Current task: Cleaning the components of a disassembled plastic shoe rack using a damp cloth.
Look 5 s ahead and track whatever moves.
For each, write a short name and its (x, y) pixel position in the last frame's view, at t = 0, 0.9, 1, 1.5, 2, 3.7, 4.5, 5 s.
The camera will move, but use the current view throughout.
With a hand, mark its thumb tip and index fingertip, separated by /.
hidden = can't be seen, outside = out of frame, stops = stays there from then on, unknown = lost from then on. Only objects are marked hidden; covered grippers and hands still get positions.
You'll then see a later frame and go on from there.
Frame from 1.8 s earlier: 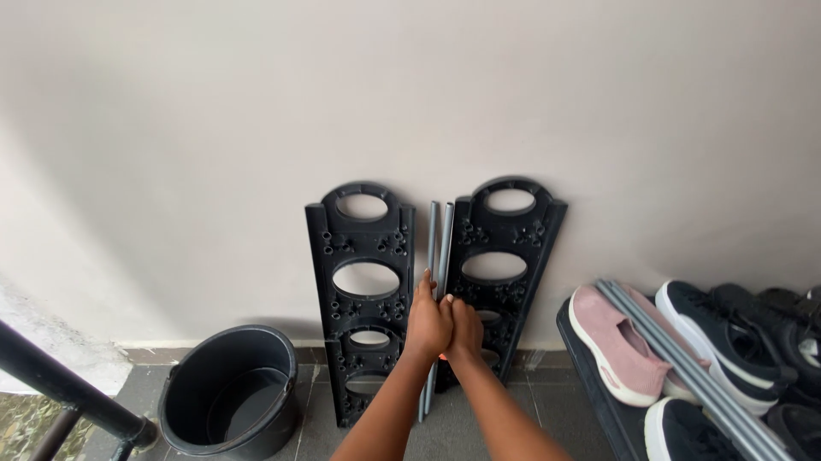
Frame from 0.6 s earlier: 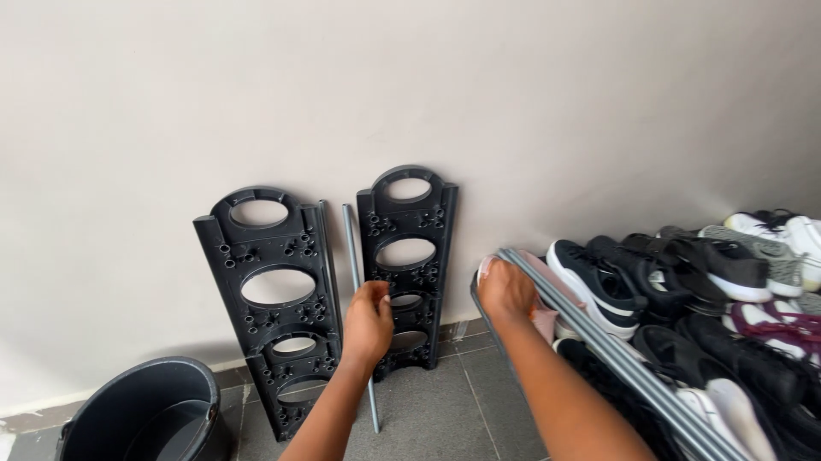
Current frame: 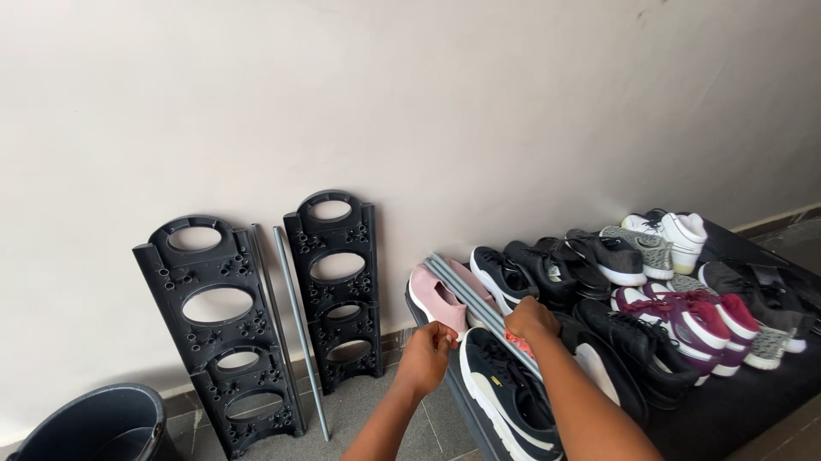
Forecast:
red patterned cloth: (518, 343) (324, 314) (300, 284) (163, 303) (252, 63) hidden (280, 314) hidden
gray metal rod: (516, 341) (226, 309) (196, 318) (181, 318) (194, 392) outside (269, 316) (290, 328)
left hand: (446, 337)/(451, 340) (250, 295)/(261, 296) (231, 316)/(238, 317) (196, 382)/(195, 372) (203, 419)/(206, 417) outside (274, 306)/(270, 293) (301, 319)/(288, 312)
right hand: (514, 322)/(523, 316) (308, 271)/(303, 293) (329, 246)/(297, 260) (150, 282)/(167, 278) (251, 40)/(262, 28) unknown

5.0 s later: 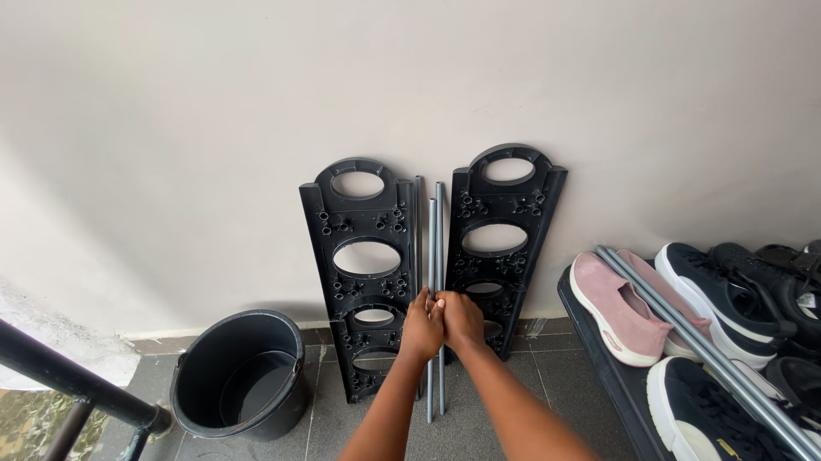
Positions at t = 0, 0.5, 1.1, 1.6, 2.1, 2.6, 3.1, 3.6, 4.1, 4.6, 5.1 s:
red patterned cloth: hidden hidden (695, 319) (819, 372) (618, 331) (444, 314) (408, 424) (318, 377) (383, 300) outside (501, 365)
gray metal rod: hidden hidden hidden (762, 363) (597, 319) (376, 313) (310, 338) (362, 314) (377, 332) (348, 370) (414, 348)
left hand: (441, 301)/(423, 286) (443, 280)/(425, 274) (463, 299)/(461, 298) (532, 300)/(536, 305) (620, 337)/(605, 299) (407, 292)/(411, 303) (328, 316)/(351, 340) (367, 357)/(378, 356) (376, 397)/(373, 365) (352, 401)/(354, 372) (346, 323)/(364, 294)
right hand: (428, 301)/(435, 309) (435, 287)/(441, 299) (629, 284)/(642, 279) (736, 329)/(746, 321) (593, 261)/(595, 281) (451, 267)/(441, 269) (424, 319)/(407, 348) (333, 367)/(330, 328) (354, 302)/(386, 272) outside (497, 301)/(481, 307)

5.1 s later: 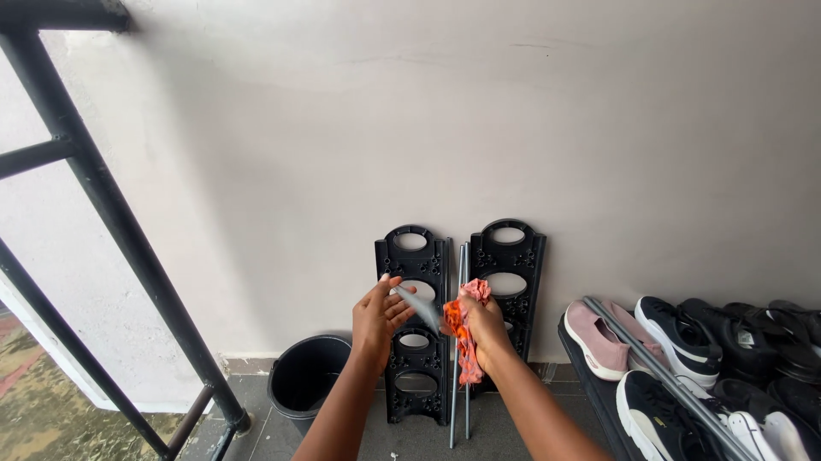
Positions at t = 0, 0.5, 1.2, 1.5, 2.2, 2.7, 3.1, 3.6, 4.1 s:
red patterned cloth: (466, 327) (429, 289) (523, 152) (519, 163) (571, 241) (440, 315) (447, 326) (439, 341) (446, 344)
gray metal rod: (418, 307) (420, 292) (424, 308) (365, 317) (386, 319) (441, 264) (453, 285) (446, 307) (453, 316)
left hand: (387, 286)/(396, 280) (423, 314)/(418, 298) (419, 341)/(419, 336) (368, 336)/(368, 327) (376, 330)/(373, 326) (439, 315)/(436, 306) (443, 329)/(455, 334) (447, 357)/(445, 350) (444, 361)/(444, 346)
right hand: (463, 289)/(457, 296) (413, 288)/(408, 281) (502, 164)/(529, 151) (499, 171)/(513, 149) (569, 203)/(572, 226) (434, 266)/(437, 264) (451, 300)/(454, 305) (447, 326)/(451, 331) (451, 328)/(457, 335)

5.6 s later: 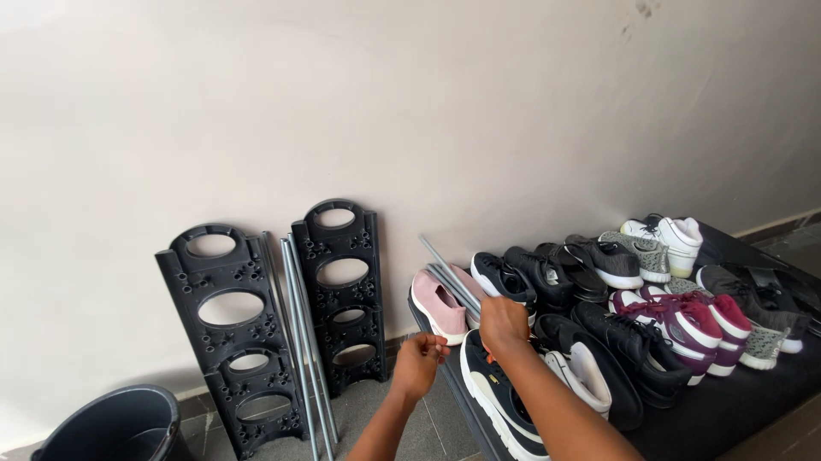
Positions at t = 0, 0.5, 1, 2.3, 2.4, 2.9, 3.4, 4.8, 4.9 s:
red patterned cloth: hidden (358, 276) (187, 417) (300, 182) (358, 160) (200, 335) (246, 406) (310, 337) (312, 337)
gray metal rod: (498, 324) (334, 294) (213, 348) (167, 398) (112, 421) (197, 319) outside (307, 327) (308, 325)
left hand: (439, 345)/(446, 345) (322, 274)/(345, 289) (191, 392)/(213, 411) (140, 455)/outside (125, 455)/outside (176, 411)/(187, 382) outside/(21, 312) (301, 330)/(297, 320) (303, 330)/(297, 321)
right hand: (489, 315)/(489, 313) (358, 234)/(357, 237) (151, 388)/(177, 380) (286, 138)/(312, 147) (356, 118)/(362, 148) (170, 318)/(180, 304) (236, 407)/(242, 389) (308, 340)/(312, 343) (309, 341)/(313, 343)

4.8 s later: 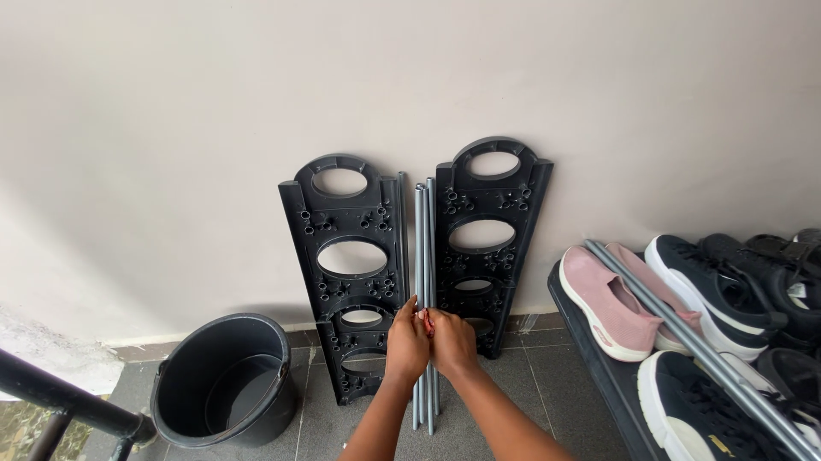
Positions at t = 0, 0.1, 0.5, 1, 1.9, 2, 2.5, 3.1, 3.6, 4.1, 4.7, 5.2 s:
red patterned cloth: (425, 320) (426, 320) (421, 316) (440, 321) (702, 325) (697, 315) (651, 258) (446, 342) (482, 319) (464, 253) (462, 249) (385, 221)
gray metal rod: hidden hidden hidden hidden (729, 353) (732, 354) (684, 362) (409, 287) (363, 326) (366, 304) (373, 298) (362, 305)
black plastic rack side panel: (480, 260) (480, 260) (480, 260) (480, 260) (480, 260) (480, 260) (480, 260) (480, 260) (497, 290) (485, 260) (495, 263) (581, 364)
left hand: (418, 312)/(411, 296) (420, 313)/(411, 297) (424, 316)/(409, 297) (441, 325)/(430, 303) (666, 373)/(660, 369) (644, 351)/(641, 348) (532, 238)/(537, 259) (421, 276)/(430, 266) (370, 315)/(378, 317) (370, 303)/(379, 301) (379, 297)/(387, 296) (369, 297)/(380, 294)
right hand: (423, 324)/(426, 328) (423, 324)/(426, 327) (422, 319)/(426, 325) (443, 323)/(450, 323) (706, 330)/(720, 334) (699, 319)/(716, 325) (651, 283)/(665, 286) (429, 357)/(434, 317) (461, 299)/(504, 245) (443, 244)/(468, 186) (445, 231)/(473, 210) (427, 168)/(407, 176)

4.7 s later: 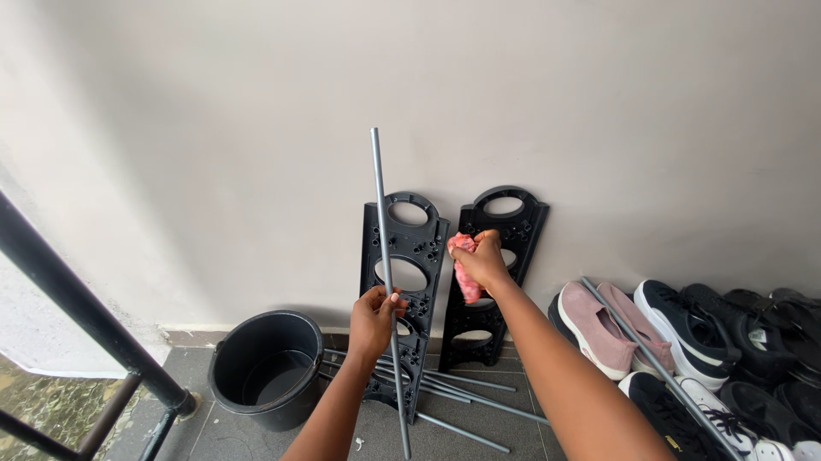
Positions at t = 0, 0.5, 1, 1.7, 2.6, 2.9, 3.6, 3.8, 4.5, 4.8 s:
red patterned cloth: (464, 266) (406, 231) (379, 287) (514, 171) (431, 305) (405, 348) (458, 394) (470, 404) (447, 369) (469, 343)
gray metal rod: (390, 295) (383, 293) (407, 286) (359, 355) (406, 285) (382, 296) (271, 211) (347, 264) (425, 324) (380, 322)
black plastic rack side panel: (490, 280) (504, 297) stops
left hand: (395, 293)/(400, 294) (389, 286)/(397, 287) (404, 321)/(402, 301) (357, 388)/(364, 375) (409, 241)/(427, 262) (378, 231)/(396, 250) (228, 65)/(261, 94) (332, 135)/(350, 154) (434, 299)/(435, 304) (387, 307)/(390, 311)
right hand: (452, 250)/(476, 236) (438, 198)/(424, 202) (406, 253)/(424, 251) (544, 120)/(528, 132) (389, 294)/(401, 308) (386, 341)/(394, 347) unknown

